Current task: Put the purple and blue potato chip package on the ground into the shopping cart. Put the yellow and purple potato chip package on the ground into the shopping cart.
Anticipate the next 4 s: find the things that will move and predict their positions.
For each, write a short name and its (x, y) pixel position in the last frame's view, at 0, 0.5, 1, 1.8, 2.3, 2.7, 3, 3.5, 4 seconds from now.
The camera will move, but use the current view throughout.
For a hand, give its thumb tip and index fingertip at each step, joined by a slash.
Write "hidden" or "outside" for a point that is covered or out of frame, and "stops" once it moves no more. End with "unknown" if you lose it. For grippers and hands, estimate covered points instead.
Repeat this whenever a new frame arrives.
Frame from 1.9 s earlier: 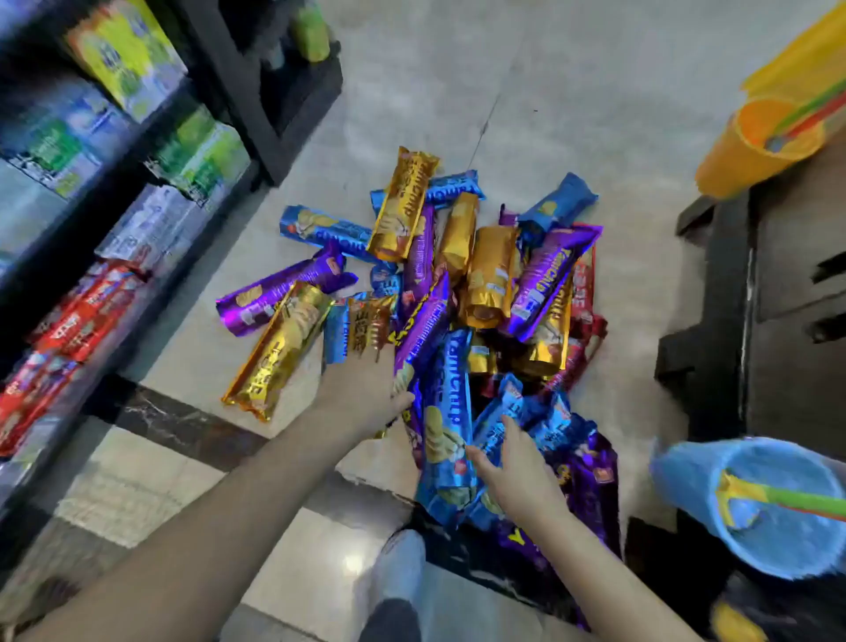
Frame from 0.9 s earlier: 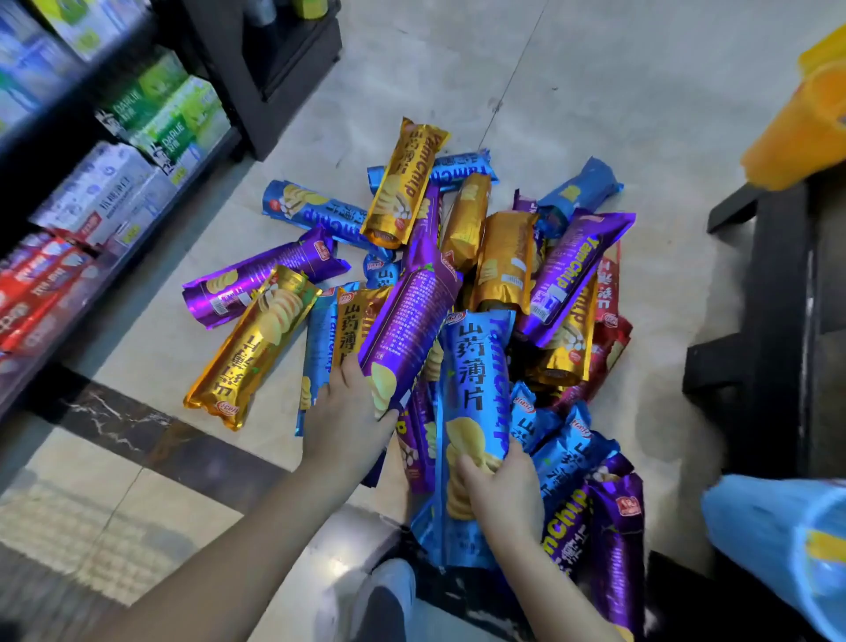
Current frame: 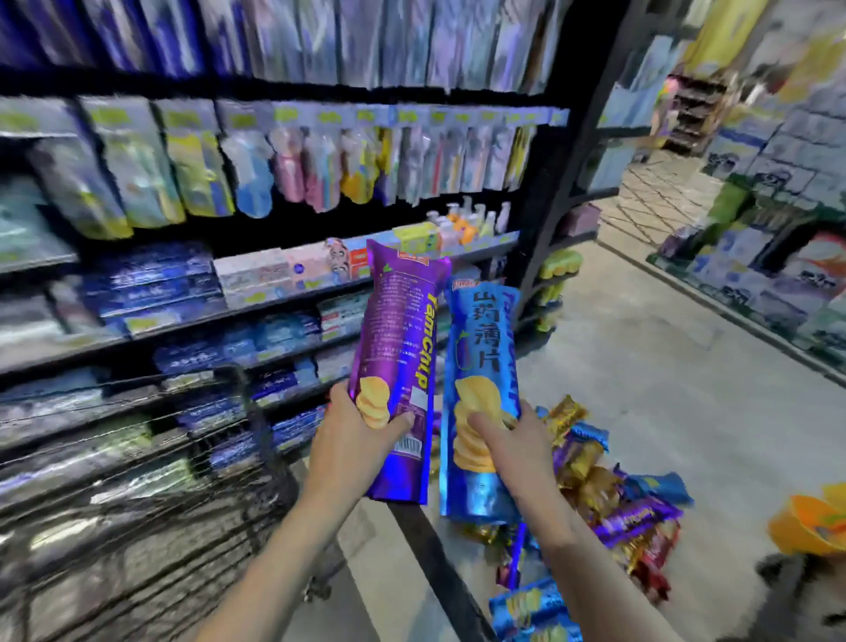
purple chip package: (399, 371) outside outside outside outside stops
blue chip package: (478, 400) (14, 500) outside (69, 605) stops
left hand: (412, 411)/(364, 388) outside outside outside outside (310, 386)/(315, 348) (496, 413)/(489, 387) (515, 464)/(508, 446) (504, 507)/(487, 481)
right hand: (465, 414)/(485, 404) outside/(24, 495) outside (38, 627)/(93, 596) (42, 458)/(84, 421) (356, 411)/(384, 400) (546, 451)/(570, 439) (545, 506)/(562, 505) (502, 531)/(519, 540)

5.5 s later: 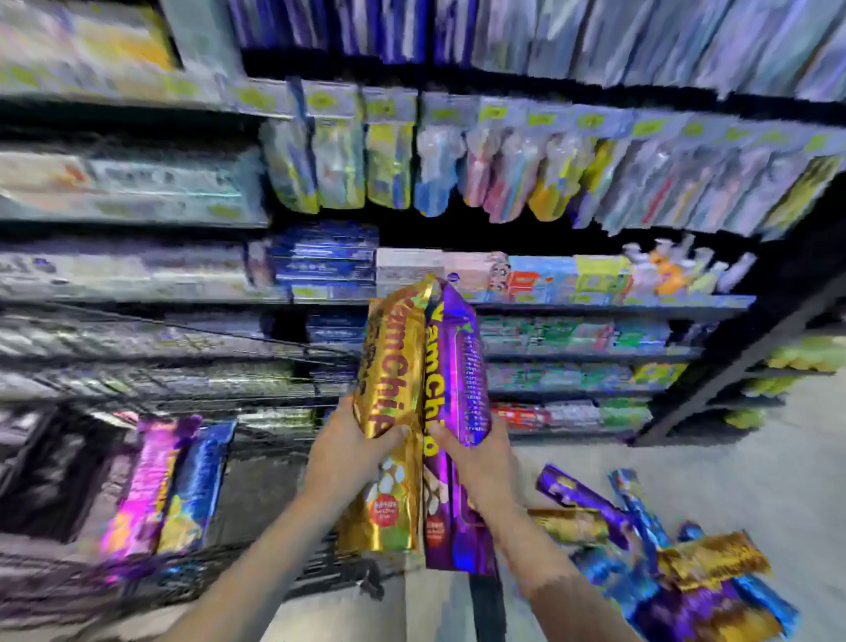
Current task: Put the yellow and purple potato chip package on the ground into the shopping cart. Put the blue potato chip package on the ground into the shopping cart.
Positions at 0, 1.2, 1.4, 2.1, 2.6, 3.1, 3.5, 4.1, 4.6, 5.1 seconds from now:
golden yellow chip package: (390, 417) (235, 472) (236, 477) (217, 432) stops
purple chip package: (457, 426) (277, 472) (279, 475) (267, 490) stops
blue chip package: outside outside outside outside outside outside outside outside outside (759, 589)
left hand: (407, 423)/(373, 407) (236, 477)/(213, 474) (243, 476)/(215, 469) (307, 388)/(313, 350) outside/(672, 591) outside outside outside outside (787, 604)/(721, 548)
right hand: (432, 427)/(465, 424) (253, 476)/(302, 471) (245, 488)/(296, 478) (332, 401)/(363, 381) outside outside outside outside outside outside

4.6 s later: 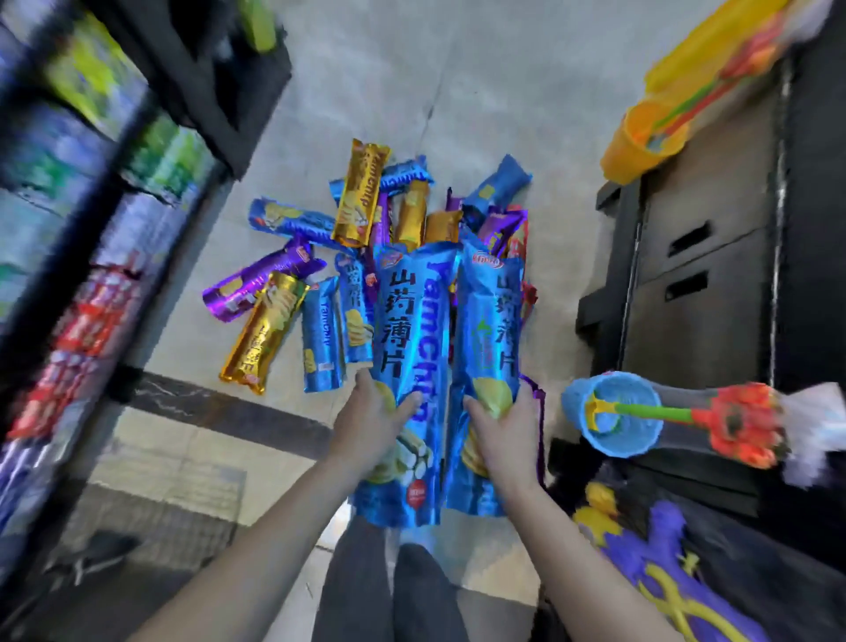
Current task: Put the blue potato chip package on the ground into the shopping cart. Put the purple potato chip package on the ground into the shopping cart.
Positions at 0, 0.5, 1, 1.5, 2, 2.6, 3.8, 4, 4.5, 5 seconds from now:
blue chip package: (407, 384) outside hidden hidden outside outside hidden hidden hidden hidden
blue chip package: (485, 377) (207, 363) hidden outside outside outside hidden hidden hidden hidden
left hand: (418, 388)/(370, 370) outside unknown
right hand: (462, 396)/(499, 383) (87, 450)/(253, 304) unknown

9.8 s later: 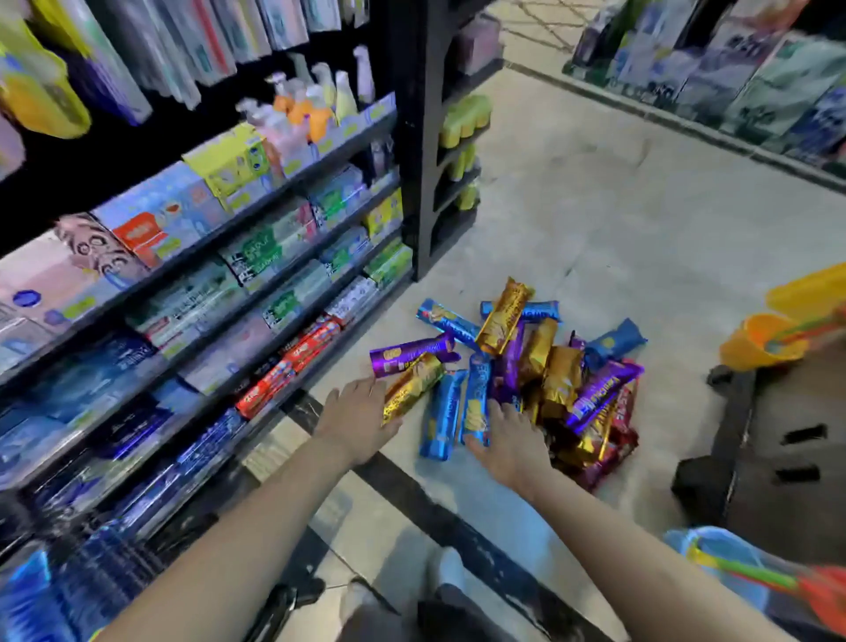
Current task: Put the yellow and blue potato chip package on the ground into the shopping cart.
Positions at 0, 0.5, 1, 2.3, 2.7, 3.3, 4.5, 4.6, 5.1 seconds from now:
golden yellow chip package: (410, 389) (410, 389) (404, 393) (324, 284) (46, 455) outside outside stops
blue chip package: (443, 413) (443, 413) (443, 416) (395, 289) (174, 407) outside outside stops
left hand: (400, 415)/(383, 377) (408, 402)/(398, 386) (410, 410)/(390, 383) (336, 286)/(298, 294) (42, 452)/outside outside outside outside outside
right hand: (465, 431)/(491, 402) (441, 418)/(466, 407) (426, 416)/(460, 414) (376, 285)/(411, 278) (125, 422)/(196, 380) outside outside outside outside

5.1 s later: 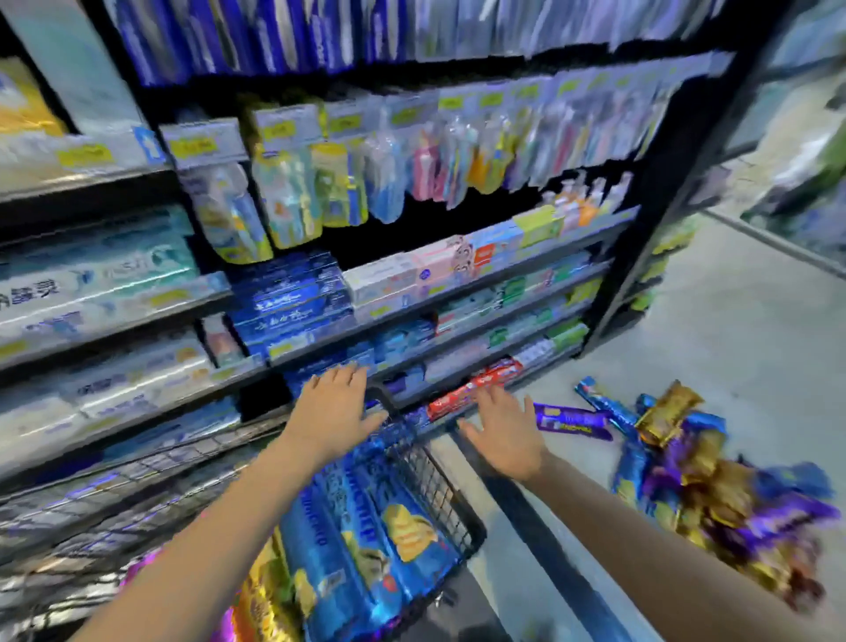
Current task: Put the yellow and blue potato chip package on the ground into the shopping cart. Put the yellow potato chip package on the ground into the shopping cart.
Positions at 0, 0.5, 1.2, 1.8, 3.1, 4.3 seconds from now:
golden yellow chip package: hidden (712, 451) (712, 451) (716, 450) (799, 316) (358, 486)
golden yellow chip package: hidden (737, 494) (737, 494) (738, 480) outside (415, 454)
left hand: (388, 407)/(367, 358) (686, 379)/(651, 347) (718, 426)/(693, 415) (715, 468)/(699, 456) (806, 326)/(776, 311) (377, 502)/(331, 492)
right hand: (460, 417)/(475, 387) (722, 423)/(734, 406) (778, 467)/(793, 475) (722, 480)/(760, 492) outside (418, 459)/(416, 440)

